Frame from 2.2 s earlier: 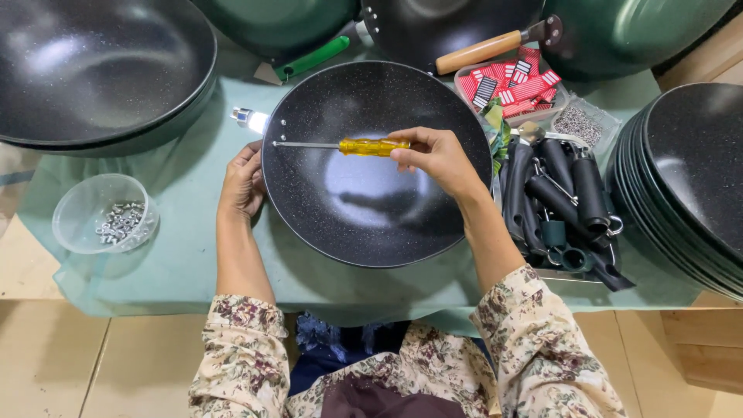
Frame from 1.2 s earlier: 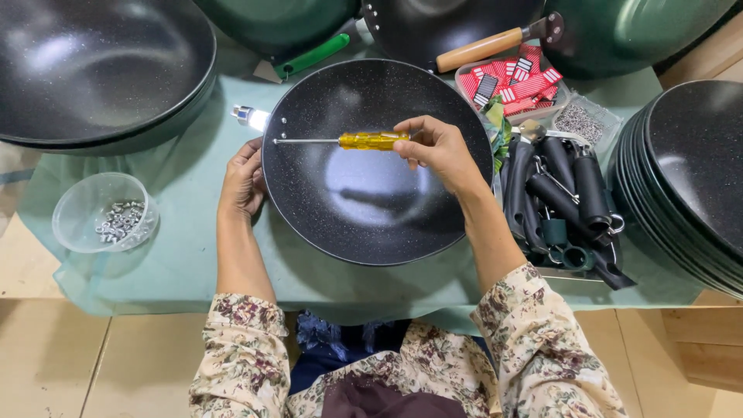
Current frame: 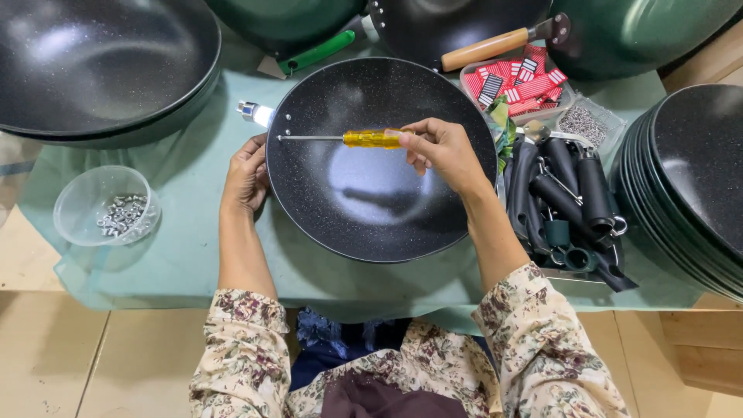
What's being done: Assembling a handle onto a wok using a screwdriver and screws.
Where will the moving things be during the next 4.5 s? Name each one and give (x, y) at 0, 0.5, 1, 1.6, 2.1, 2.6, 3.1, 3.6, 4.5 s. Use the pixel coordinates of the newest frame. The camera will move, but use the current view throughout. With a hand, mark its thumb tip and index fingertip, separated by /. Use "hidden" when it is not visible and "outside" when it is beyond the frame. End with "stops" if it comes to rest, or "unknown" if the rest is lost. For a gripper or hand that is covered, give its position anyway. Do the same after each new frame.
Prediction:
yellow-handled screwdriver: (358, 138) (359, 141) (358, 140) (358, 139) (357, 141) (355, 140) (348, 142) (348, 140) (539, 239)
left hand: (272, 142)/(274, 139) (272, 142)/(273, 139) (273, 143)/(274, 139) (272, 143)/(273, 137) (272, 143)/(272, 137) (272, 143)/(273, 137) (274, 142)/(274, 136) (275, 143)/(277, 139) (452, 275)/(464, 263)
right hand: (398, 139)/(401, 134) (401, 131)/(398, 134) (398, 141)/(404, 135) (398, 142)/(404, 130) (400, 140)/(404, 137) (398, 142)/(403, 123) (398, 141)/(398, 126) (398, 146)/(398, 126) (573, 260)/(591, 245)

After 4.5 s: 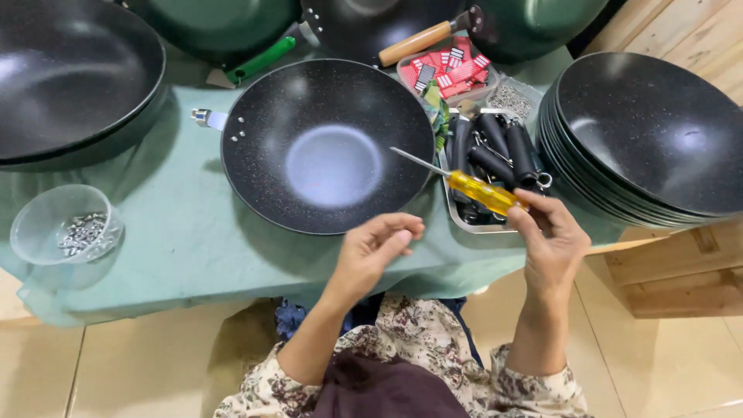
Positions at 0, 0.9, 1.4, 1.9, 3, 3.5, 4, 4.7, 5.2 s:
black speckled wok: (329, 146) (329, 146) (332, 155) (313, 180) (283, 144) stops
yellow-handled screwdriver: (464, 183) (447, 214) (438, 205) (449, 196) stops
left hand: (404, 232)/(413, 221) (452, 246)/(462, 232) (399, 230)/(410, 218) (210, 237)/(224, 218) (225, 200)/(239, 205) (261, 199)/(264, 189) (406, 184)/(405, 174) (400, 164)/(407, 167) (399, 166)/(406, 170)
right hand: (505, 207)/(517, 192) (442, 257)/(447, 252) (441, 222)/(441, 214) (436, 172)/(412, 156) (377, 200)/(371, 178) (377, 184)/(371, 169) (478, 178)/(474, 156) (487, 159)/(484, 132) (525, 154)/(540, 131)

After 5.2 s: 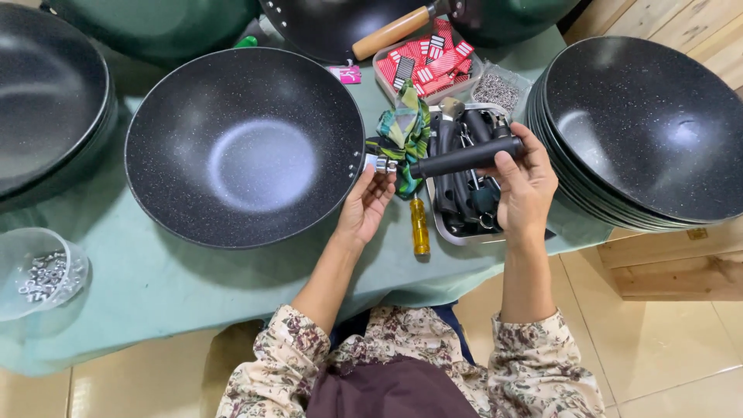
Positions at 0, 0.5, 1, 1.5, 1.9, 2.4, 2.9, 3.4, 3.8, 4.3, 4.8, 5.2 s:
black tubular handle grip: (467, 158) (464, 170) (455, 167) (446, 168) (433, 167) (429, 162) (423, 149) stops
left hand: (371, 167)/(380, 170) (372, 167)/(381, 171) (372, 170)/(381, 173) (372, 172)/(379, 174) (373, 170)/(379, 173) (371, 165)/(379, 169) (370, 152)/(378, 154) (399, 155)/(403, 155) stops
right hand: (501, 153)/(517, 126) (500, 167)/(495, 149) (496, 169)/(501, 149) (484, 174)/(499, 153) (469, 175)/(482, 155) (464, 170)/(477, 151) (457, 153)/(470, 132) (456, 153)/(469, 131) (480, 168)/(497, 140) (524, 215)/(517, 205) (476, 207)/(486, 185) (481, 216)/(485, 182)

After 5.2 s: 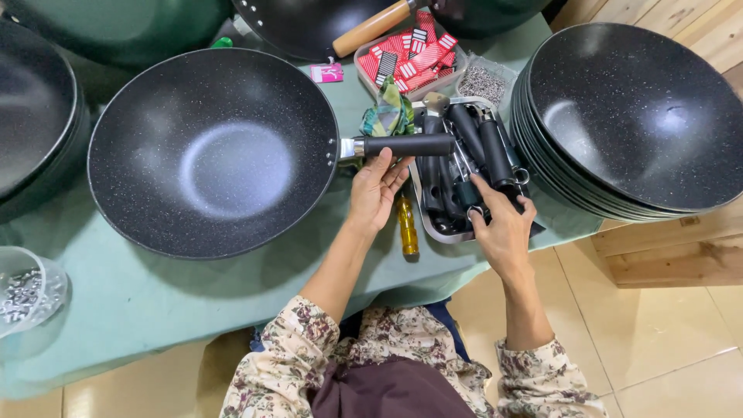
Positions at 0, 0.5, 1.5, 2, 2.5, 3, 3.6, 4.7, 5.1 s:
ring bolt with green end cap: (467, 193) (467, 190) (550, 187) (530, 206) (520, 206) (512, 182) (467, 149) stops
left hand: (386, 149)/(392, 154) (387, 151)/(392, 153) (387, 151)/(394, 155) (387, 150)/(394, 154) (385, 152)/(392, 153) (384, 155)/(392, 153) (382, 153)/(393, 156) (438, 155)/(439, 152) (444, 155)/(442, 150)
right hand: (470, 212)/(472, 177) (480, 206)/(474, 176) (543, 206)/(546, 206) (548, 215)/(554, 210) (539, 213)/(545, 209) (542, 187)/(540, 184) (495, 145)/(496, 138) (472, 153)/(493, 116) (487, 145)/(489, 127)

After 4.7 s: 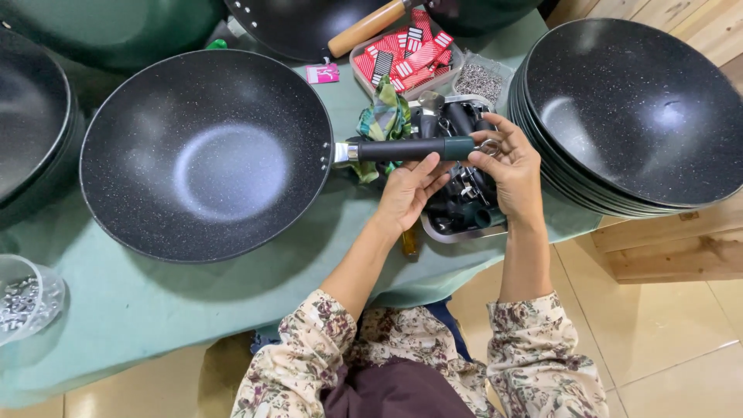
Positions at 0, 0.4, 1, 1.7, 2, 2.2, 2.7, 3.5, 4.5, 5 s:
right hand: (468, 152)/(489, 114) (483, 144)/(485, 125) (486, 149)/(486, 136) (485, 147)/(485, 143) (488, 139)/(478, 152) (483, 136)/(473, 134) (479, 147)/(483, 122) (481, 144)/(481, 133) (483, 138)/(479, 134) (480, 136)/(475, 153)

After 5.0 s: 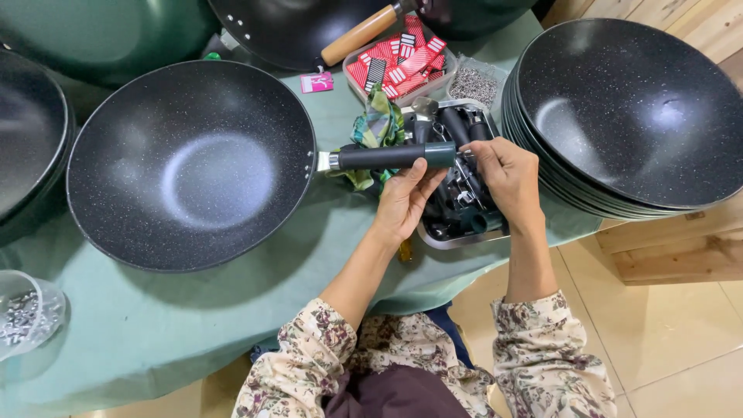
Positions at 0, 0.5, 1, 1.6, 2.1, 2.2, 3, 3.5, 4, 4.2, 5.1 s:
right hand: (473, 142)/(469, 159) (469, 139)/(470, 139) (469, 139)/(466, 151) (464, 157)/(466, 140) (466, 137)/(470, 167) (467, 137)/(469, 163) (463, 157)/(459, 148) (463, 141)/(470, 168) (461, 159)/(459, 145) (463, 143)/(461, 155) (460, 150)/(461, 159)

